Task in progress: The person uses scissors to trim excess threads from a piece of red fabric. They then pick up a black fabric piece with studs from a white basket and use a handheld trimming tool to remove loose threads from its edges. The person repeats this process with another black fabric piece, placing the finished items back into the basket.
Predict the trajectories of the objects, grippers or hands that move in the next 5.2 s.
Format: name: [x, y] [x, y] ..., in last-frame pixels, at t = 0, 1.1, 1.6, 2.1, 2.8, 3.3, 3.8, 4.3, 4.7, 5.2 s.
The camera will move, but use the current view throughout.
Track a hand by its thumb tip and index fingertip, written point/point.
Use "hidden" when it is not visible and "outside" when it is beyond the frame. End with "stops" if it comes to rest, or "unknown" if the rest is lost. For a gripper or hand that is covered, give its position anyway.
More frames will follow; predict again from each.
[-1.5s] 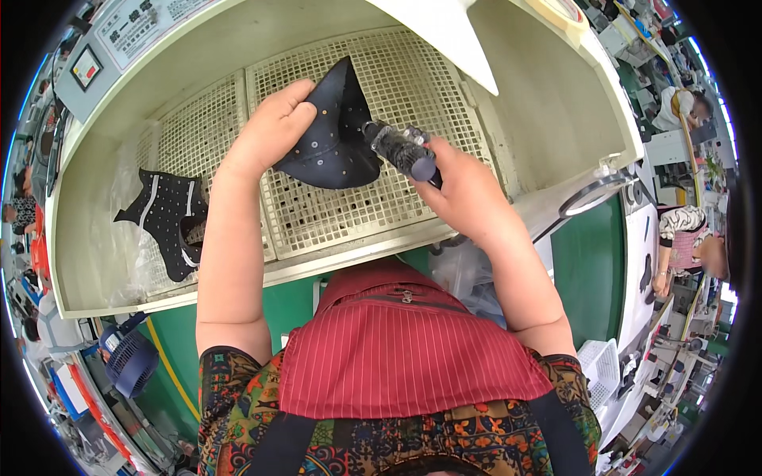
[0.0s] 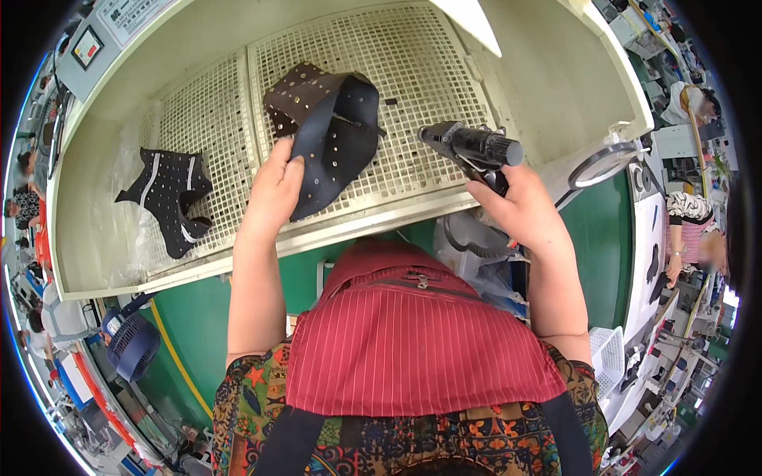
brown studded shoe upper with black lining: [324, 131] [324, 146] [323, 150] [323, 145] [460, 265] [645, 435] [610, 340] stops
brown studded shoe upper with black lining: hidden hidden hidden hidden [567, 403] [567, 403] [567, 403] [567, 403] [558, 389] [570, 411]
black pistol-grip trimming tool: [473, 146] [455, 162] [415, 203] [437, 181] [467, 139] stops
left hand: [297, 159]/[303, 153] [292, 171]/[293, 164] [292, 176]/[297, 168] [275, 168]/[279, 158] [349, 176]/[334, 99] [692, 356]/[692, 341] [610, 286]/[602, 294] [525, 239]/[513, 250] [471, 257]/[463, 266] [502, 300]/[500, 296]
right hand: [473, 188]/[475, 158] [457, 201]/[464, 167] [433, 229]/[428, 201] [440, 220]/[445, 193] [544, 266]/[539, 234] [575, 400]/[578, 390] [528, 425]/[531, 419] [547, 425]/[548, 423] [546, 410]/[540, 405] [552, 433]/[554, 432]

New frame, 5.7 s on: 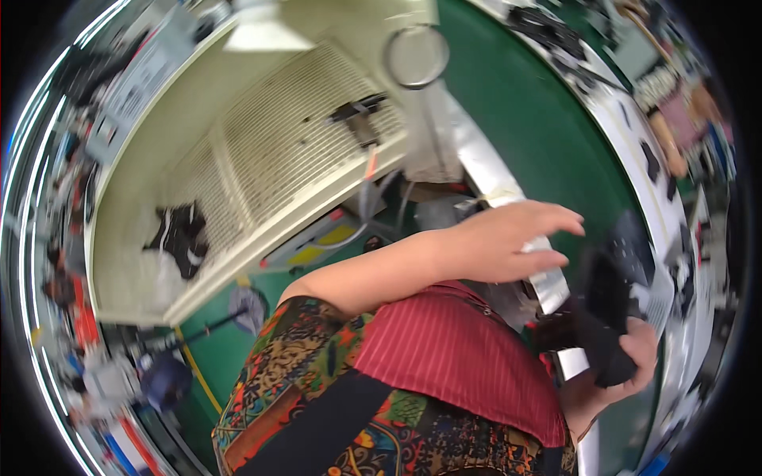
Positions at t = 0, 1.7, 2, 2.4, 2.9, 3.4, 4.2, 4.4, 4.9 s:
brown studded shoe upper with black lining: [599, 327] [261, 158] [264, 155] [269, 161] [265, 158] [265, 158] [263, 161] [256, 166] [263, 156]
black pistol-grip trimming tool: [360, 114] [360, 114] [346, 115] [364, 110] [287, 108] [290, 109] [303, 103] [300, 121] [290, 146]
left hand: [556, 263]/[574, 231] [237, 137]/[237, 138] [247, 131]/[250, 134] [245, 129]/[248, 128] [243, 127]/[250, 123] [246, 126]/[255, 122] [244, 160]/[239, 135] [230, 162]/[230, 150] [236, 132]/[236, 142]
right hand: [605, 346]/[623, 338] [286, 103]/[289, 89] [353, 102]/[360, 90] [364, 118]/[373, 125] [283, 124]/[295, 112] [287, 123]/[299, 109] [301, 127]/[303, 114] [299, 138]/[302, 127] [294, 156]/[296, 134]

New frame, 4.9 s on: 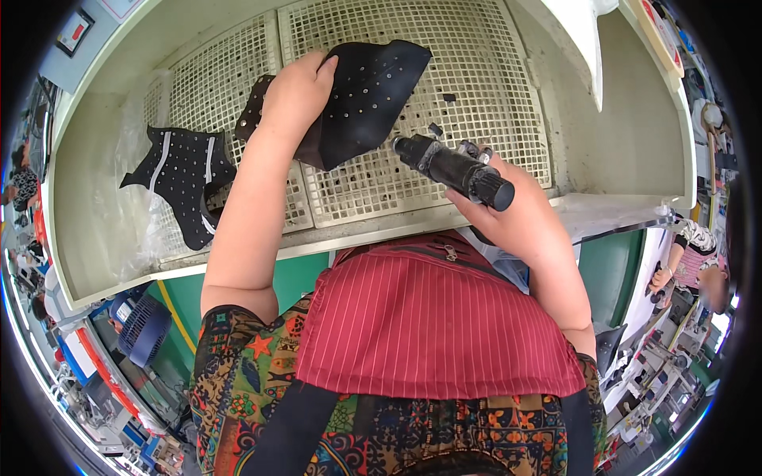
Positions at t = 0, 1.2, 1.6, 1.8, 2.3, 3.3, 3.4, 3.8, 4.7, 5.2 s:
brown studded shoe upper with black lining: [351, 101] [331, 119] [331, 121] [329, 123] [331, 119] [332, 108] [340, 107] [399, 150] [300, 133] [331, 146]
black pistol-grip trimming tool: [455, 170] [422, 192] [369, 176] [395, 172] [426, 168] [520, 130] [521, 139] [521, 137] stops
left hand: [334, 59]/[322, 69] [277, 144]/[270, 149] [275, 153]/[271, 156] [275, 157]/[272, 158] [288, 143]/[284, 142] [259, 107]/[259, 91] [250, 90]/[250, 72] [356, 73]/[356, 31] [198, 139]/[213, 111] [280, 110]/[302, 106]
right hand: [460, 197]/[470, 155] [425, 227]/[432, 188] [381, 206]/[386, 164] [397, 204]/[401, 159] [427, 199]/[432, 164] [510, 154]/[513, 152] [524, 169]/[532, 162] [411, 68]/[415, 57] [391, 76]/[375, 73] [426, 138]/[434, 127]

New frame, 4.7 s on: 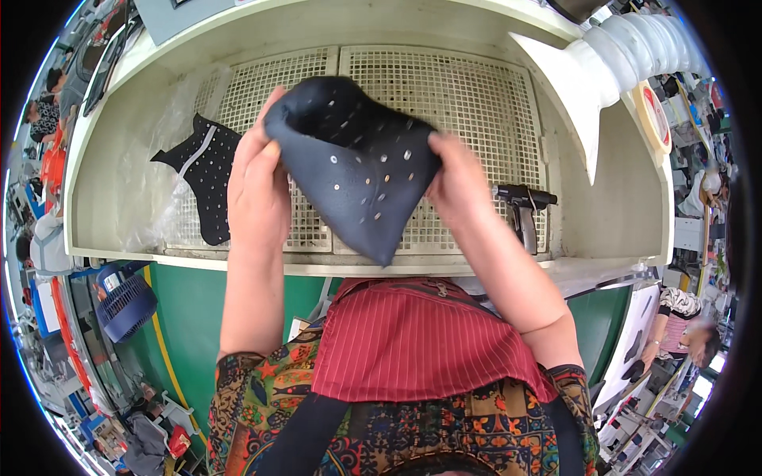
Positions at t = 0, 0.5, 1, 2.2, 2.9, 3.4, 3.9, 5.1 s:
brown studded shoe upper with black lining: [355, 164] [365, 185] [351, 179] [367, 177] [369, 189] [368, 189] [359, 191] [563, 419]
black pistol-grip trimming tool: [524, 200] [524, 200] [521, 202] [451, 203] [472, 241] [486, 258] [512, 198] hidden
left hand: [272, 141]/[292, 122] [334, 140]/[353, 142] [317, 128]/[337, 120] [343, 131]/[360, 129] [344, 172]/[362, 172] [340, 178]/[356, 175] [311, 159]/[330, 152] [631, 444]/[628, 437]
right hand: [433, 135]/[420, 130] [446, 193]/[453, 185] [511, 222]/[512, 220] [464, 228]/[471, 195] [487, 265]/[490, 236] [490, 280]/[499, 257] [502, 222]/[497, 217] [584, 474]/[588, 467]

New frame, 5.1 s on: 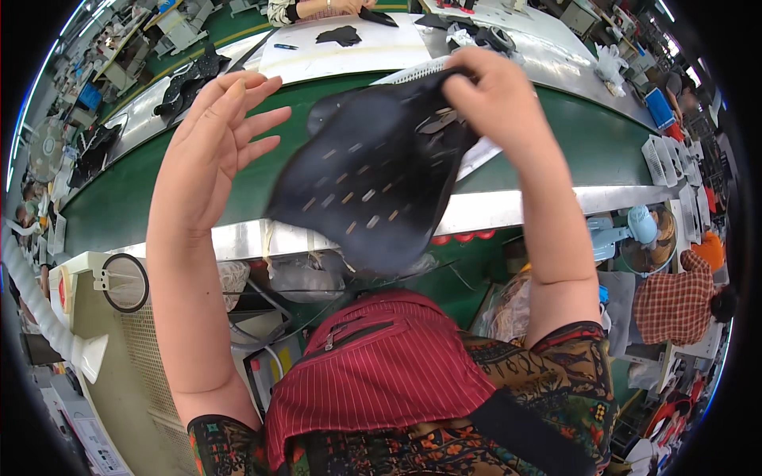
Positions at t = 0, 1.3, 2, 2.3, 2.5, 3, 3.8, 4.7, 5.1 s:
brown studded shoe upper with black lining: [375, 173] [340, 93] stops
black studded shoe upper with white stripes: outside outside outside outside outside outside [313, 196] [416, 193] [409, 191]
white plastic basket: [458, 119] [433, 127] [316, 118] [300, 126] stops
left hand: [236, 81]/[260, 81] [290, 329]/[288, 324] [281, 360]/[278, 355] [236, 409]/[234, 407] [218, 459]/[210, 470] outside [226, 155]/[219, 155] [403, 227]/[398, 195] [380, 209]/[375, 193]
right hand: [454, 81]/[451, 71] [446, 167]/[441, 174] [304, 135]/[297, 148] [268, 198]/[271, 208] [257, 256]/[268, 260] [270, 321]/[270, 317] [458, 268]/[457, 263] [491, 294]/[489, 290] [553, 224]/[559, 216]

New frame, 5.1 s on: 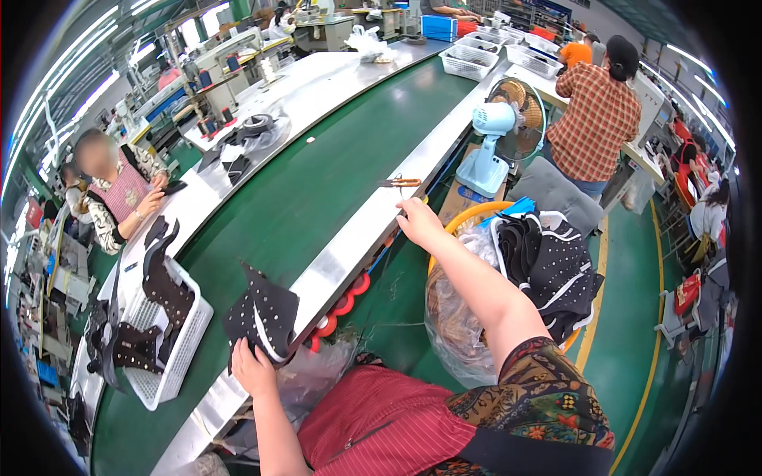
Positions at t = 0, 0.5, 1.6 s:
small thread snips: [401, 182] [389, 189] [425, 280]
left hand: [255, 349]/[242, 340] [259, 360]/[244, 347] [277, 389]/[260, 375]
right hand: [400, 218]/[400, 206] [400, 192]/[400, 187] [418, 250]/[414, 263]

